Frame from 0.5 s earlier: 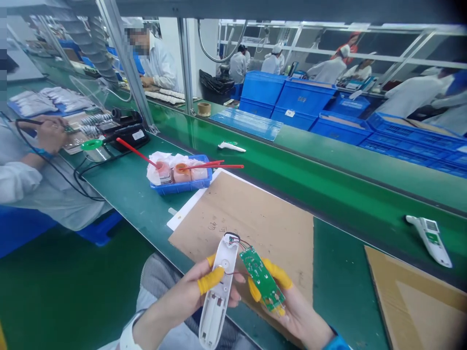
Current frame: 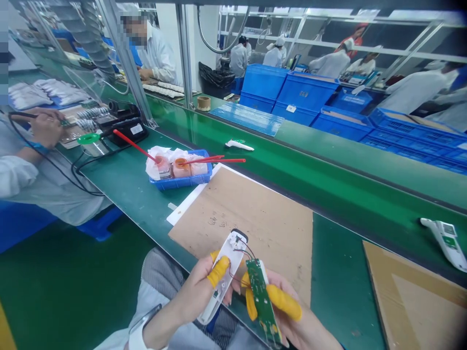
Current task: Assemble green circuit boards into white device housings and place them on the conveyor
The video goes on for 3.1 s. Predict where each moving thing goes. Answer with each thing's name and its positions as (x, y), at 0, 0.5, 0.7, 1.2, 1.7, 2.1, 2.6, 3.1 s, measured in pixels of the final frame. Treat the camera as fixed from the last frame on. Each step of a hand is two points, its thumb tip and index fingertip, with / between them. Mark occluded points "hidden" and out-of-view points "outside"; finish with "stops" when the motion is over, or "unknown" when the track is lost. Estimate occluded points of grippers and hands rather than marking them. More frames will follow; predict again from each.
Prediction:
white device housing with green circuit board: (223, 276) (227, 290) (232, 293) (241, 274) (232, 272) (241, 266) (241, 271) (251, 300)
left hand: (230, 259)/(235, 277) (229, 257)/(244, 278) (245, 263)/(248, 274) (256, 258)/(247, 261) (242, 265)/(246, 253) (249, 282)/(256, 260) (228, 266)/(255, 259) (244, 239)/(270, 248)
right hand: (263, 285)/(244, 278) (265, 297)/(253, 273) (270, 298)/(257, 272) (257, 303)/(262, 279) (254, 295)/(257, 264) (260, 315)/(267, 277) (252, 310)/(251, 267) (260, 291)/(260, 262)

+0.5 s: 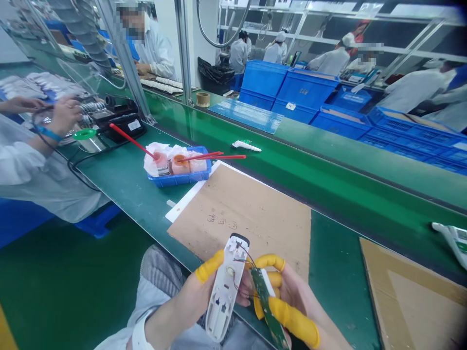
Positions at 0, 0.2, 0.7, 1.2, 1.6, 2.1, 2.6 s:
white device housing with green circuit board: (227, 287) (232, 289) (240, 271) (232, 269) (241, 263) (241, 268) (251, 296)
left hand: (229, 255)/(243, 275) (245, 260)/(247, 271) (257, 255)/(246, 258) (242, 262)/(246, 250) (248, 278)/(256, 257) (229, 263)/(255, 256) (245, 236)/(270, 246)
right hand: (264, 293)/(252, 269) (269, 294)/(257, 269) (256, 299)/(261, 275) (254, 292)/(257, 261) (259, 311)/(267, 274) (252, 306)/(251, 264) (260, 288)/(260, 259)

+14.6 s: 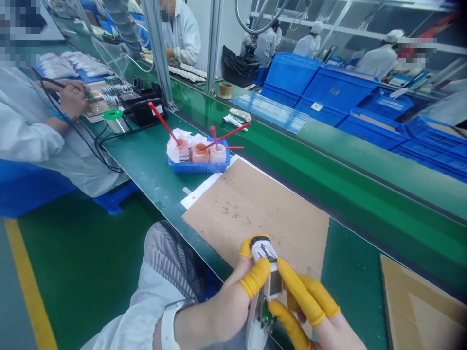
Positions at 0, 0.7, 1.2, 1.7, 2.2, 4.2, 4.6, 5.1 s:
white device housing with green circuit board: (263, 290) (283, 302) (284, 301) (287, 302) (287, 287) (367, 185) (388, 196) (388, 196)
white device housing with green circuit board: (233, 122) (233, 122) (233, 122) (233, 122) (233, 122) (233, 122) (356, 142) (358, 162)
white device housing with green circuit board: (240, 114) (240, 114) (240, 114) (240, 114) (240, 114) (240, 114) (240, 114) (368, 127)
left hand: (266, 256)/(278, 253) (276, 249)/(291, 256) (272, 245)/(279, 247) (292, 260)/(283, 260) (290, 253)/(282, 262) (291, 198)/(306, 190) (333, 171)/(338, 170) (315, 191)/(324, 200)

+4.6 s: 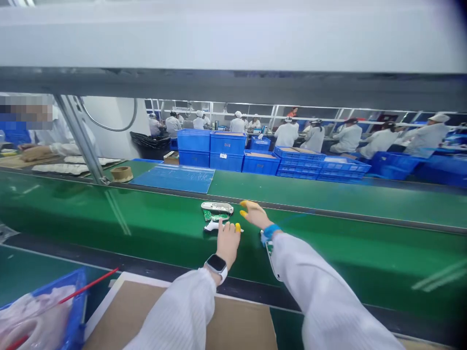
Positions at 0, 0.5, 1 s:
white device housing with green circuit board: (220, 227) (206, 302) hidden
white device housing with green circuit board: (217, 207) (221, 211) outside
left hand: (241, 235)/(244, 230) (224, 302)/(240, 308) unknown
right hand: (239, 210)/(241, 205) (232, 220)/(231, 211) outside

